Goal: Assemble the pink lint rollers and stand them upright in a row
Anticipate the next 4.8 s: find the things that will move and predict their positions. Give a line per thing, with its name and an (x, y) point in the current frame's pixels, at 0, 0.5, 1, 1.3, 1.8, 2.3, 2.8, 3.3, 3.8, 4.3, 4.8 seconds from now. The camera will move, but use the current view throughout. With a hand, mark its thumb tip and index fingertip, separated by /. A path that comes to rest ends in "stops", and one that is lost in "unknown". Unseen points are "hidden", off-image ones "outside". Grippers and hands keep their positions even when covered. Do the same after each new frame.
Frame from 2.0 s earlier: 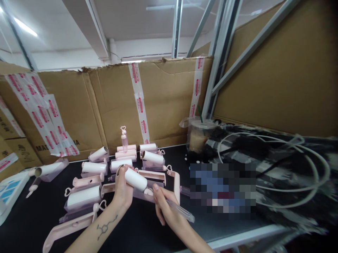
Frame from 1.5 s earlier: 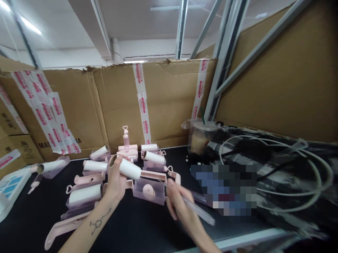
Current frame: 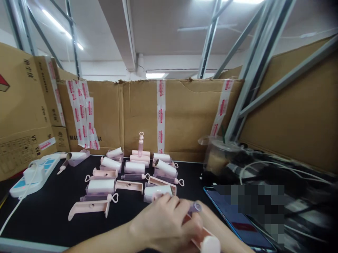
clear-handled screwdriver: (199, 217) (174, 198) (219, 185) (176, 226) (187, 209) (184, 170) (193, 184) (188, 204) (185, 206) (210, 197) (201, 166)
white lint roll: (158, 192) (158, 192) (158, 192) (158, 192) (158, 192) (158, 192) (158, 192) (164, 189) (162, 188) (185, 172) (185, 159)
clear purple roller cover: (150, 199) (150, 199) (150, 199) (150, 199) (150, 199) (150, 199) (150, 199) (165, 197) (163, 196) (184, 179) (184, 174)
pink roller frame: (200, 236) (184, 241) (129, 180) (165, 240) (163, 219) (176, 219) (180, 222) (180, 222) (180, 229) (186, 218) (201, 176)
purple handle with heart loop: (209, 201) (207, 190) (205, 179) (159, 208) (172, 213) (189, 216) (189, 216) (189, 216) (190, 217) hidden hidden
left hand: (198, 237)/(195, 216) (174, 211)/(176, 214) (130, 188)/(129, 183) (157, 243)/(164, 228) (162, 227)/(167, 208) (181, 232)/(183, 205) (178, 228)/(178, 205) (175, 227)/(175, 206) (177, 236)/(177, 219) (175, 216)/(183, 208) (196, 177)/(195, 170)

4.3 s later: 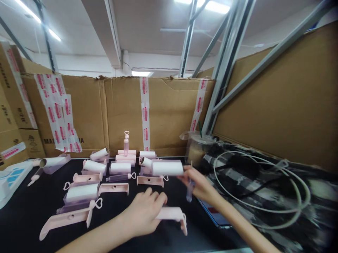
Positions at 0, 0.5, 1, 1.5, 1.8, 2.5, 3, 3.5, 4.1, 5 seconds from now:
clear-handled screwdriver: (190, 188) (183, 160) (196, 162) (136, 148) (130, 144) (181, 189) (189, 207) (200, 230) (158, 235) (176, 220)
white lint roll: (167, 168) (169, 154) (166, 156) stops
clear purple roller cover: (167, 174) (167, 168) (167, 164) (167, 161) stops
pink roller frame: (168, 214) (182, 170) (181, 169) (175, 168) stops
white lint roll: hidden hidden hidden hidden (123, 158) (157, 200) (145, 208) (132, 216) (137, 210) (144, 213)
clear purple roller cover: (126, 160) (126, 160) (126, 160) (126, 160) (124, 160) (156, 209) (154, 205) (153, 198) stops
pink roller frame: (126, 156) (126, 156) (126, 156) (126, 156) (125, 154) (159, 190) (150, 206) (138, 227) (138, 228) (159, 220)
purple handle with heart loop: (126, 146) (126, 146) (126, 146) (126, 146) (126, 143) (168, 172) (162, 204) (155, 249) hidden hidden
left hand: (159, 211)/(166, 202) (178, 171)/(177, 164) (182, 168)/(180, 162) (132, 181)/(131, 174) (121, 165)/(121, 158) (151, 213)/(144, 188) (130, 177)/(145, 180) (146, 216)/(144, 199) (145, 219)/(146, 197) (149, 190)/(148, 182)
right hand: (180, 177)/(184, 181) (176, 154)/(176, 154) (187, 155)/(190, 158) (131, 148)/(138, 146) (125, 143)/(130, 141) (165, 176)/(178, 179) unknown

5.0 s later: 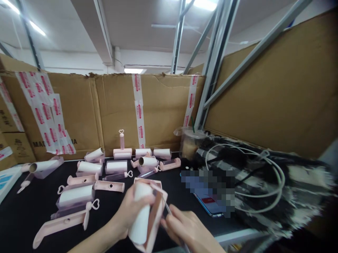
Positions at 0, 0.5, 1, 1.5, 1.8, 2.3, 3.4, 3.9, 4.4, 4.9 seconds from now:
clear-handled screwdriver: (172, 216) (179, 217) (176, 177) (186, 171) (193, 193) (177, 217) (182, 218) (196, 221) (206, 218) (202, 224)
white lint roll: (140, 213) (126, 199) (132, 199) (141, 190) (142, 189) (137, 191) (138, 182) (132, 176) (150, 193) (143, 186)
pink roller frame: (156, 218) (192, 250) (190, 203) (180, 194) (180, 194) (180, 194) (180, 194) (180, 194) (180, 196) (175, 194)
purple handle with heart loop: hidden hidden (191, 237) (201, 217) (201, 217) (201, 217) (201, 217) (201, 217) (193, 209) (189, 206)
round pink end cap: hidden hidden hidden hidden hidden (143, 192) (151, 195) (151, 195) hidden hidden
left hand: (145, 190)/(143, 182) (138, 187)/(133, 176) (142, 199)/(140, 184) (147, 193)/(145, 181) (147, 193)/(146, 181) (144, 196)/(141, 183) (131, 172)/(132, 173) (126, 167)/(127, 168) (143, 208)/(150, 194) (157, 194)/(154, 176)
right hand: (172, 219)/(178, 236) (167, 192)/(175, 204) (170, 168)/(173, 175) (171, 160)/(176, 167) (164, 182)/(174, 201) (153, 198)/(161, 221) (162, 190)/(163, 216) (171, 191)/(173, 218) (193, 202)/(197, 208) (184, 203)/(186, 202)

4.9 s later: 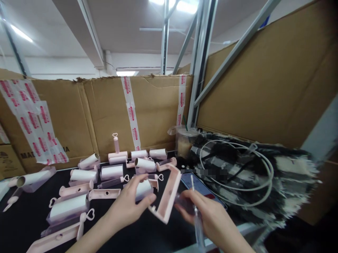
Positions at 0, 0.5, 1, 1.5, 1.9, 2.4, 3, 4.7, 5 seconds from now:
clear-handled screwdriver: (198, 221) (161, 196) (176, 192) (155, 197) (142, 165) (130, 137) (170, 203) (193, 183) (174, 195)
white lint roll: (143, 189) (143, 189) (143, 189) (143, 189) (134, 186) (126, 179) stops
clear purple roller cover: (145, 196) (145, 196) (145, 196) (145, 196) (137, 194) (130, 186) stops
pink roller frame: (170, 193) (158, 221) (122, 215) (146, 226) (145, 209) (131, 198) (116, 200) stops
purple handle with heart loop: (185, 204) (175, 193) (167, 183) (148, 204) (148, 196) (138, 187) (133, 190) (133, 190) hidden
white lint roll: hidden hidden hidden hidden hidden (120, 148) (156, 215) (158, 187) (140, 198)
clear purple roller cover: (118, 159) (118, 159) (118, 159) (118, 159) (118, 159) (120, 149) (156, 217) (149, 210) (149, 210)
pink roller frame: (118, 154) (118, 154) (118, 154) (118, 154) (118, 154) (121, 142) (155, 205) (163, 174) (142, 181)
purple handle with heart loop: (116, 145) (116, 145) (116, 145) (116, 145) (115, 143) (128, 127) (158, 180) (175, 171) (157, 183)
pink roller frame: (151, 183) (151, 183) (151, 183) (151, 183) (151, 183) (138, 175) (144, 177) stops
left hand: (151, 196)/(149, 176) (156, 206)/(154, 204) (118, 218)/(120, 209) (145, 226)/(146, 210) (146, 212)/(151, 202) (135, 199)/(142, 192) (156, 228)/(146, 192) (146, 228)/(135, 193) (137, 191)/(136, 176)
right hand: (179, 202)/(181, 201) (150, 214)/(154, 214) (170, 191)/(167, 185) (148, 186)/(151, 187) (117, 145)/(121, 145) (124, 134)/(129, 132) (156, 190)/(160, 188) (163, 176)/(165, 172) (149, 184)/(153, 179)

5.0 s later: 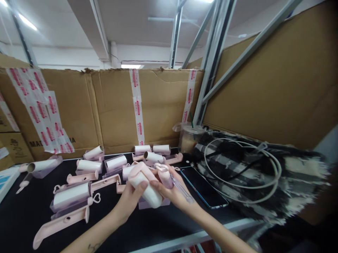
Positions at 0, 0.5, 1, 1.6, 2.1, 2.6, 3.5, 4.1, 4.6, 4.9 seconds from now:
clear-handled screwdriver: (181, 188) (179, 186) (196, 222) (180, 217) (179, 215) (180, 209) (207, 194) (193, 204) (187, 212) (183, 226)
white lint roll: (147, 190) (143, 176) (148, 184) (148, 183) (151, 178) (154, 169) (129, 168) (140, 179) (141, 183) (142, 184)
pink roller frame: (148, 174) (150, 176) (155, 179) (155, 177) (158, 173) (165, 166) (174, 171) (178, 176) stops
purple handle with heart loop: (165, 176) (170, 181) (177, 185) (177, 185) (177, 185) (177, 185) (177, 185) hidden hidden hidden
left hand: (145, 182)/(142, 169) (150, 174)/(145, 165) (152, 189)/(151, 174) (153, 187)/(147, 172) (154, 181)/(153, 168) (161, 174)/(157, 163) (139, 156)/(133, 151) (145, 184)/(144, 172) (145, 185)/(145, 173) (145, 187)/(148, 172)
right hand: (156, 177)/(159, 172) (173, 179)/(177, 180) (175, 205)/(166, 205) (166, 199)/(156, 191) (167, 190)/(153, 182) (172, 185)/(158, 174) (191, 175)/(184, 162) (174, 186)/(170, 185) (167, 192)/(167, 195) (166, 199)/(169, 208)

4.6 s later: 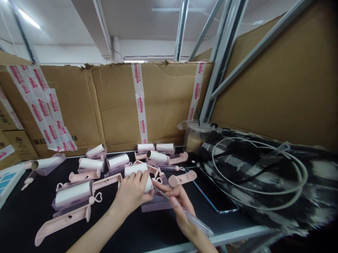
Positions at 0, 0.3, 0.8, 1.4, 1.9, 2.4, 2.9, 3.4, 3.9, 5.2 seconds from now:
clear-handled screwdriver: (193, 219) (188, 234) (200, 225) (202, 226) (196, 225) (200, 231) (190, 227) (195, 227) (189, 231) (186, 217)
white lint roll: (143, 184) (144, 186) (139, 174) (144, 177) (144, 178) (143, 178) (142, 179) (143, 180) (149, 189) (133, 201)
round pink end cap: (151, 184) (153, 185) (163, 197) (163, 197) (163, 197) (163, 197) (163, 197) (163, 197) hidden hidden
left hand: (147, 186)/(148, 174) (147, 188)/(151, 173) (140, 167)/(136, 156) (136, 167)/(136, 165) (136, 168)/(136, 167) (134, 168)/(134, 168) (134, 170)/(134, 170) (135, 169)/(136, 168) (135, 172)/(138, 173) (145, 179)/(147, 187)
right hand: (171, 196)/(171, 198) (170, 204)/(173, 213) (180, 195)/(182, 203) (185, 195)/(180, 201) (182, 195)/(178, 203) (184, 198)/(182, 206) (177, 198)/(177, 209) (181, 198)/(181, 209) (175, 199)/(174, 206) (162, 201)/(157, 200)

